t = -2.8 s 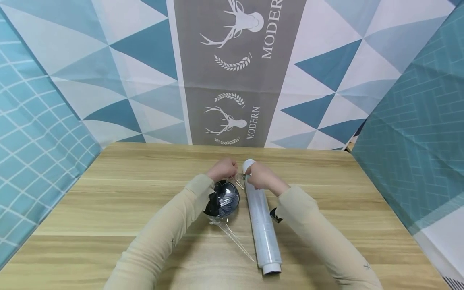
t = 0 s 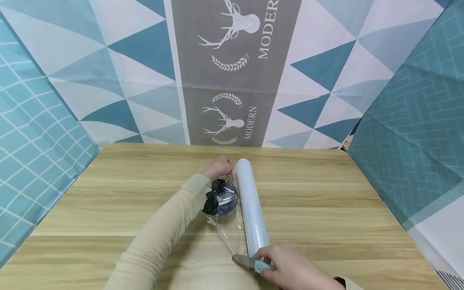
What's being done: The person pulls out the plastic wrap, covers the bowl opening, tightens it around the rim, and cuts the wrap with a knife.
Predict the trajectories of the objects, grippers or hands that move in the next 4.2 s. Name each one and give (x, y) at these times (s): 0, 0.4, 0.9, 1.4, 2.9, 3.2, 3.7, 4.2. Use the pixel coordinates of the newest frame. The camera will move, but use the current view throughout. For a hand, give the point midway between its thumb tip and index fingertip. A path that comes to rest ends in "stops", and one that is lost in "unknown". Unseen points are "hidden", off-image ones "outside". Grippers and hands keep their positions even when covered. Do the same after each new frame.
mint green folding knife: (257, 265) (261, 277) (259, 282) (256, 261) (296, 218) stops
left hand: (226, 169) (226, 169) (225, 169) (221, 165) (230, 185) (228, 185) (228, 183) (223, 184)
right hand: (251, 270) (254, 287) outside (252, 266) (292, 216) (293, 218) (293, 218) (275, 195)

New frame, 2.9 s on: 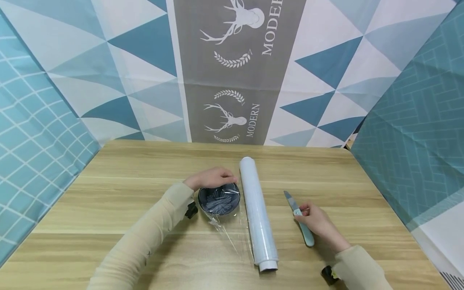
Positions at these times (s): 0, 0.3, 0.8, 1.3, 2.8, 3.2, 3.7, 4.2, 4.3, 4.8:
clear sheet of plastic wrap: (225, 207) (225, 207) (224, 207) (224, 206) (223, 206) (221, 205) (219, 199) (219, 196) stops
left hand: (232, 184) (230, 184) (230, 182) (225, 182) (226, 176) (222, 181) (214, 178) (209, 175) (208, 173) (203, 178)
right hand: (295, 215) (296, 217) (296, 218) (278, 194) (222, 185) (227, 190) (226, 199) (225, 196) (226, 194) (231, 190)

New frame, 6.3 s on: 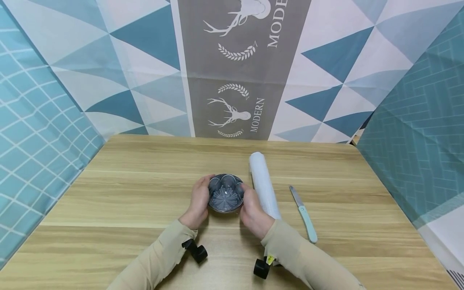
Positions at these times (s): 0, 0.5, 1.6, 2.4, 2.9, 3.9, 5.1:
mint green folding knife: (304, 213) (304, 213) (304, 213) (304, 212) (303, 207) (280, 188) (280, 185)
left hand: (206, 178) (206, 177) (237, 175) (264, 182) (268, 180) (264, 180) (269, 186)
right hand: (234, 184) (243, 180) (273, 189) (298, 210) (297, 207) (275, 192) (280, 176)

